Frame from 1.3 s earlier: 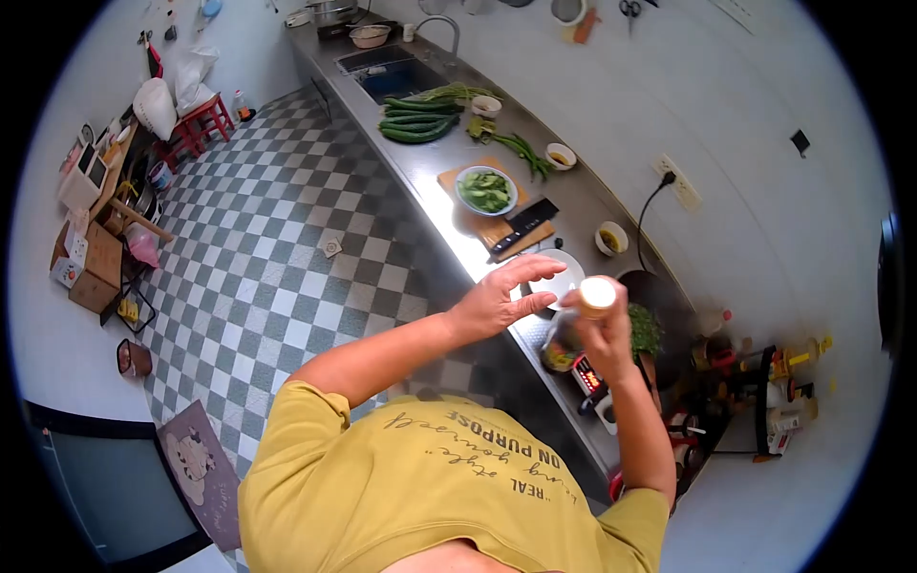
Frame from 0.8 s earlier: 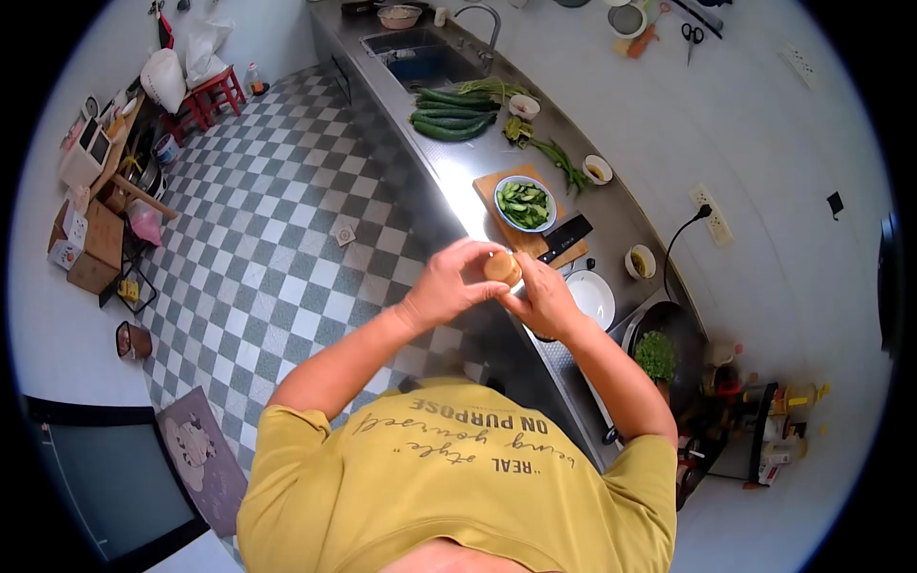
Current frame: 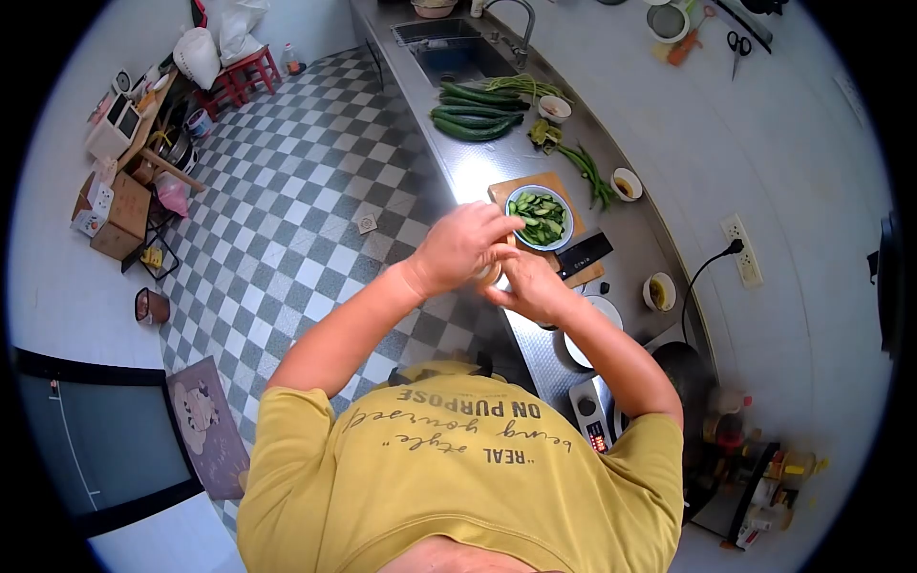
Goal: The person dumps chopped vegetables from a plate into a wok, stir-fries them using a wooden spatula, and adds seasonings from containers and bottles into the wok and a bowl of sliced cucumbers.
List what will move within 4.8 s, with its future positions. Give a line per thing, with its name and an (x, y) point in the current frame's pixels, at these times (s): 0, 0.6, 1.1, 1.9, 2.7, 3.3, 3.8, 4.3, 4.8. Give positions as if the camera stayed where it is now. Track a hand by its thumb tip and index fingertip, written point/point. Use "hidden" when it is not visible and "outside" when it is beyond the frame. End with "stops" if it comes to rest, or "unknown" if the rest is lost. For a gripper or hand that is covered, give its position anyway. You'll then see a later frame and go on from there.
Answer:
sauce bottle with tan flip cap: (513, 291) (600, 268) (599, 262) (601, 258) (602, 255) (603, 254) (604, 254) (604, 252) (535, 282)
left hand: (514, 255)/(516, 227) (346, 370)/(347, 360) (339, 405)/(340, 399) (343, 403)/(345, 397) (343, 401)/(345, 396) (344, 401)/(345, 396) (344, 400)/(345, 395) (344, 400)/(346, 394) (445, 311)/(459, 272)
right hand: (488, 289)/(489, 261) (565, 230)/(580, 220) (564, 225)/(578, 215) (564, 223)/(578, 212) (564, 220)/(579, 209) (565, 220)/(581, 210) (568, 221)/(583, 210) (566, 216)/(581, 207) (513, 244)/(523, 219)

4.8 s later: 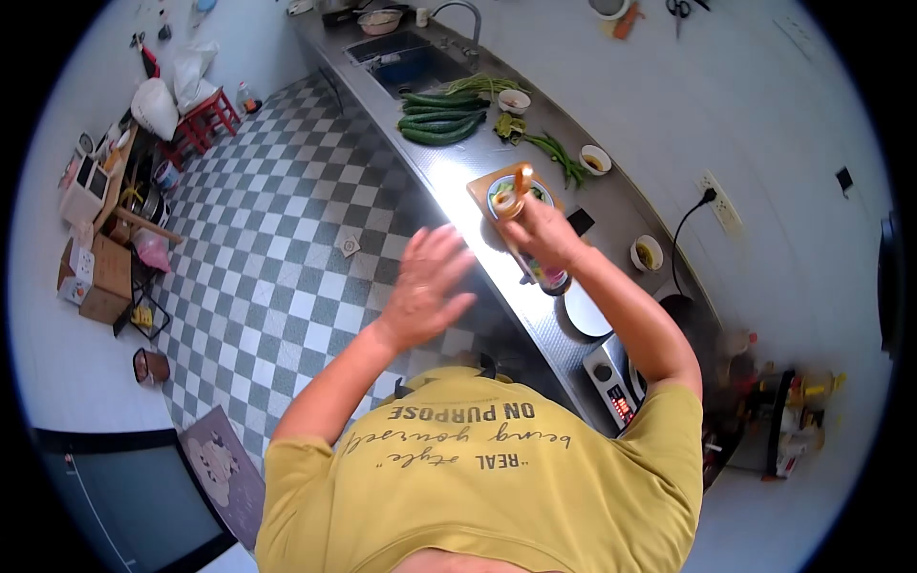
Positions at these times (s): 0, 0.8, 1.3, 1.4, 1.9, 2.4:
sauce bottle with tan flip cap: (536, 255) (768, 459) (759, 470) (750, 465) (737, 448) (737, 450)
left hand: (462, 294)/(470, 253) (525, 370)/(546, 357) (509, 432)/(519, 422) (500, 439)/(509, 430) (453, 462)/(456, 453) (476, 453)/(479, 444)
right hand: (509, 224)/(513, 200) (792, 440)/(804, 432) (765, 466)/(771, 467) (757, 461)/(763, 463) (753, 438)/(756, 441) (750, 448)/(753, 452)

